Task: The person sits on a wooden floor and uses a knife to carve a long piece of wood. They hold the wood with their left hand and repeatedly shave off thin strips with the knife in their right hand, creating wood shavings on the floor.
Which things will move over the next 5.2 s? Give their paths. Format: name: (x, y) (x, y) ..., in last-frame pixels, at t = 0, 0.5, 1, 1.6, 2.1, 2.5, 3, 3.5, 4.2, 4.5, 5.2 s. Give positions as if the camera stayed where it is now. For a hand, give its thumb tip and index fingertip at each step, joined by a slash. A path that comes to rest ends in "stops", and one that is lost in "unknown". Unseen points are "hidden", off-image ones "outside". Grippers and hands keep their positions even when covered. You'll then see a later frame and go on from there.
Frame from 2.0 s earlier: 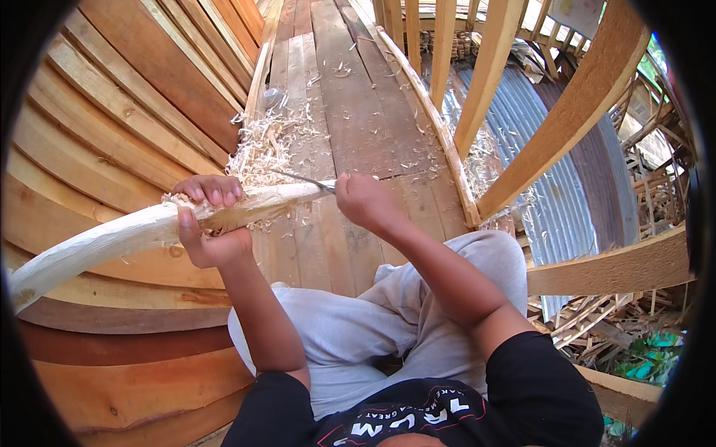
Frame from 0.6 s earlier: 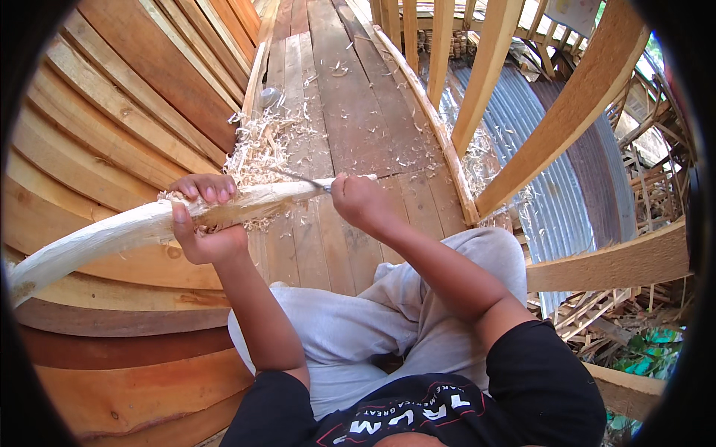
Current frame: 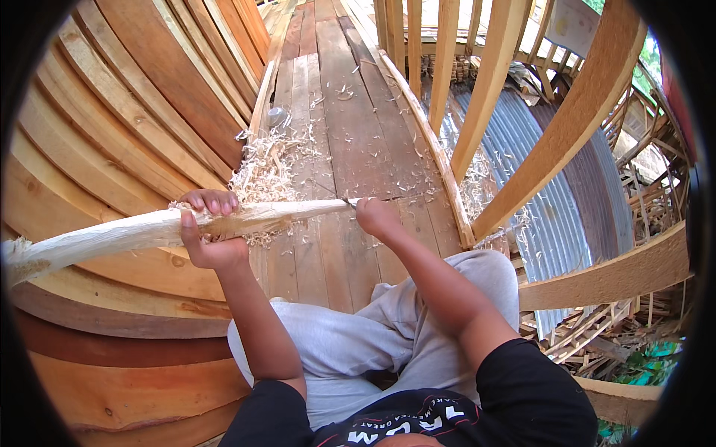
carving knife with dark handle: (346, 201) (345, 202) (349, 203) (348, 201) (350, 198) (367, 187) (345, 192) (349, 198) (361, 205) (351, 196) (355, 196)
right hand: (364, 198)/(368, 211) (365, 200)/(367, 213) (359, 199)/(366, 223) (357, 201)/(366, 222) (361, 201)/(369, 205) (376, 188)/(374, 202) (353, 196)/(362, 213) (354, 199)/(368, 216) (359, 197)/(377, 212) (352, 199)/(373, 220) (361, 194)/(375, 218)

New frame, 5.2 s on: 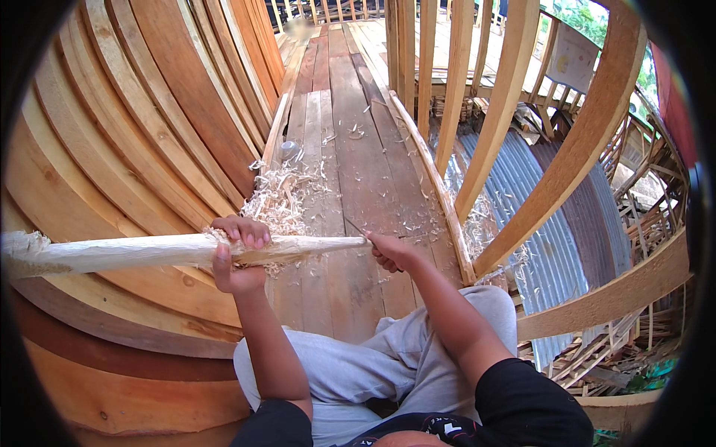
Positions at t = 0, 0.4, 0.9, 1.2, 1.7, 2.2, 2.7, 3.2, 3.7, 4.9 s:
long pale wooden stick: (229, 249) (229, 250) (221, 249) (228, 246) (230, 247) (233, 251) (234, 240) (242, 259) (238, 252) (246, 231)
carving knife with dark handle: (362, 234) (368, 236) (363, 219) (442, 168) (367, 239) (360, 240) (363, 239) (363, 226) (381, 228) (347, 215)
left hand: (221, 249)/(234, 236) (221, 249)/(232, 235) (207, 242)/(220, 236) (211, 240)/(224, 234) (215, 243)/(226, 233) (219, 248)/(229, 233) (214, 235)/(228, 216) (210, 285)/(236, 237) (196, 274)/(232, 235) (216, 232)/(213, 215)
right hand: (368, 233)/(381, 255) (369, 234)/(378, 256) (369, 216)/(385, 239) (448, 170)/(438, 182) (374, 242)/(376, 251) (379, 237)/(380, 253) (371, 239)/(374, 261) (371, 230)/(370, 252) (391, 234)/(391, 240) (356, 227)/(360, 229)

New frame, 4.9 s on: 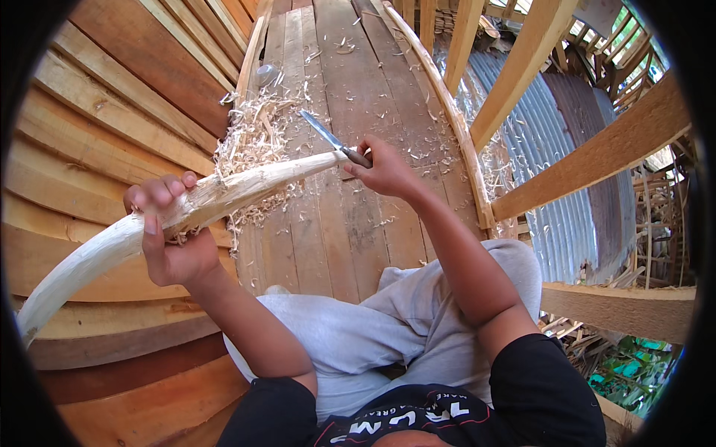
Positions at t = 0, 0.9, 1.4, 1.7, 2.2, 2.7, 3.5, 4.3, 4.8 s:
long pale wooden stick: (188, 208) (193, 212) (200, 203) (193, 212) (192, 217) (197, 218) (200, 228) (186, 220) (197, 216)
carving knife with dark handle: (339, 145) (361, 162) (367, 160) (352, 159) (325, 159) (328, 166) (332, 161) (312, 167) (333, 155)
left hand: (146, 224)/(142, 197) (165, 231)/(157, 205) (175, 216)/(168, 197) (164, 233)/(158, 205) (160, 218)/(164, 198) (162, 219)/(169, 211) (175, 222)/(177, 219) (158, 208)/(162, 204) (171, 203)/(173, 200)
right hand: (352, 161)/(358, 161) (367, 182)/(376, 187) (372, 185)/(382, 189) (358, 169)/(366, 176) (352, 154)/(356, 180) (349, 161)/(355, 183) (356, 157)/(362, 181) (341, 160)/(351, 184) (347, 152)/(356, 175)

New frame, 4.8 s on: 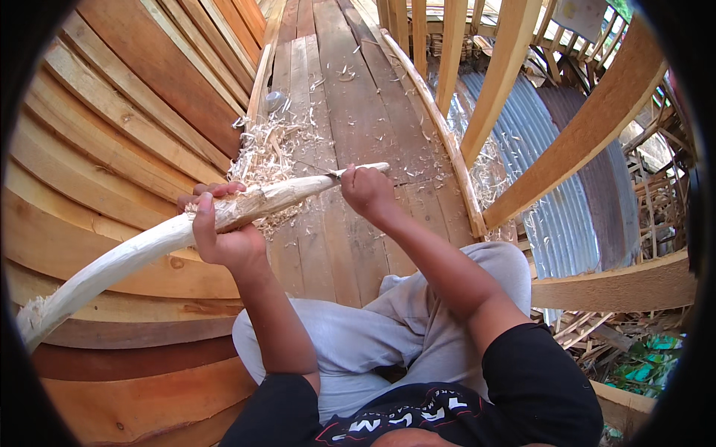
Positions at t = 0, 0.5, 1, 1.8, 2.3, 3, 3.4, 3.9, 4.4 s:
carving knife with dark handle: (333, 174) (306, 185) (328, 178) (363, 168) (346, 177) (346, 181) (323, 183) (350, 177) (373, 172)
left hand: (199, 204)/(199, 202) (196, 202)/(197, 202) (204, 201)/(203, 205) (219, 200)/(213, 205) (207, 206)/(206, 207) (222, 204)/(218, 206) (207, 207)/(207, 212) (201, 206)/(204, 203) (208, 206)/(207, 203)
right hand: (345, 171)/(354, 191) (346, 174)/(355, 197) (352, 175)/(360, 199) (374, 167)/(378, 186) (363, 174)/(370, 194) (364, 176)/(367, 195) (349, 177)/(358, 197) (361, 174)/(365, 194) (383, 172)/(386, 187)

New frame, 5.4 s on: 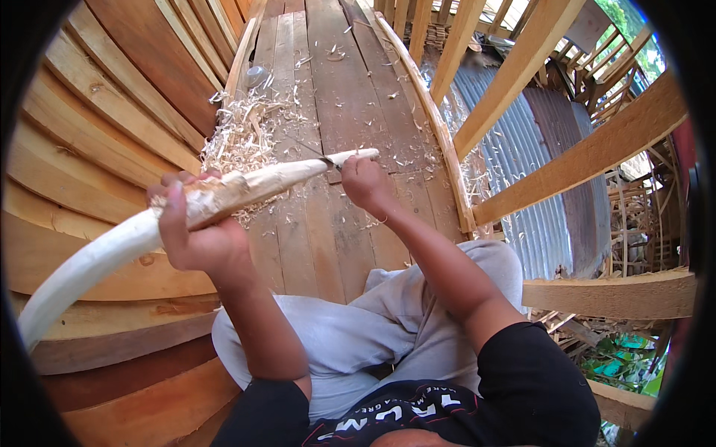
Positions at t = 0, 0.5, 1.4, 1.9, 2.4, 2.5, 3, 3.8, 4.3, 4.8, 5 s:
long pale wooden stick: (195, 205) (204, 199) (199, 204) (194, 204) (194, 204) (203, 203) (193, 202) (203, 201) (197, 205) (197, 201) (199, 178)
carving knife with dark handle: (329, 162) (349, 154) (345, 158) (307, 164) (364, 156) (364, 156) (352, 155) (365, 155) (371, 155) (393, 136) (379, 150)
left hand: (168, 191)/(172, 187) (170, 186)/(177, 181) (171, 192)/(175, 193) (167, 195)/(170, 198) (170, 193)/(174, 193) (171, 197)/(174, 196) (174, 190)/(175, 197) (176, 197)/(180, 192) (173, 202)/(175, 198) (165, 196)/(171, 193) (164, 165)/(174, 152)
right hand: (349, 158)/(351, 181) (367, 154)/(367, 174) (359, 152)/(362, 174) (341, 156)/(345, 180) (366, 148)/(370, 171) (367, 149)/(371, 169) (361, 156)/(365, 178) (377, 149)/(380, 167) (385, 149)/(392, 165) (400, 136)/(389, 154) (387, 152)/(381, 168)

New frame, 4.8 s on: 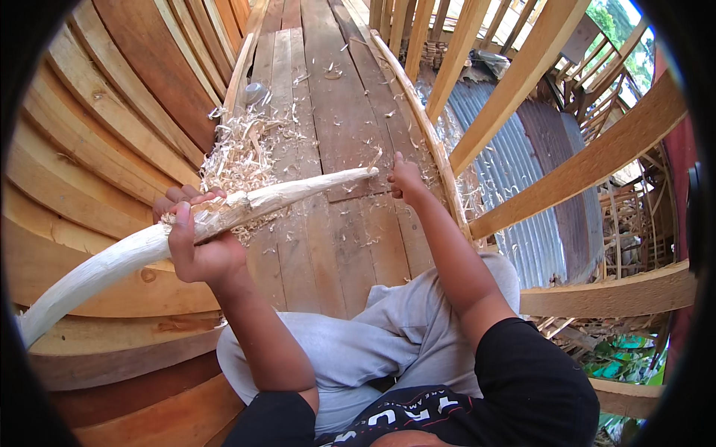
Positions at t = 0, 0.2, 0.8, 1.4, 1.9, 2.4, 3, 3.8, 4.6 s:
long pale wooden stick: (210, 217) (212, 194) (212, 188) (206, 141) (169, 145) (76, 271) (55, 275) (55, 256) (56, 260)
carving knife with dark handle: (393, 154) (379, 168) (373, 164) (350, 184) (338, 209) (352, 186) (348, 182) (359, 194) (362, 194)
left hand: (178, 210)/(183, 208) (177, 178)/(185, 166) (270, 197)/(248, 137) (282, 187)/(266, 151) (298, 182)/(288, 184) (262, 189)/(258, 211) (232, 187)/(234, 215) (238, 187)/(235, 208) (230, 189)/(235, 213)
right hand: (399, 154)/(389, 171) (386, 170)/(381, 186) (373, 167)/(376, 184) (357, 187)/(364, 201) (344, 207)/(352, 225) (358, 181)/(377, 210) (351, 183)/(372, 217) (358, 187)/(378, 214) (360, 184)/(383, 212)

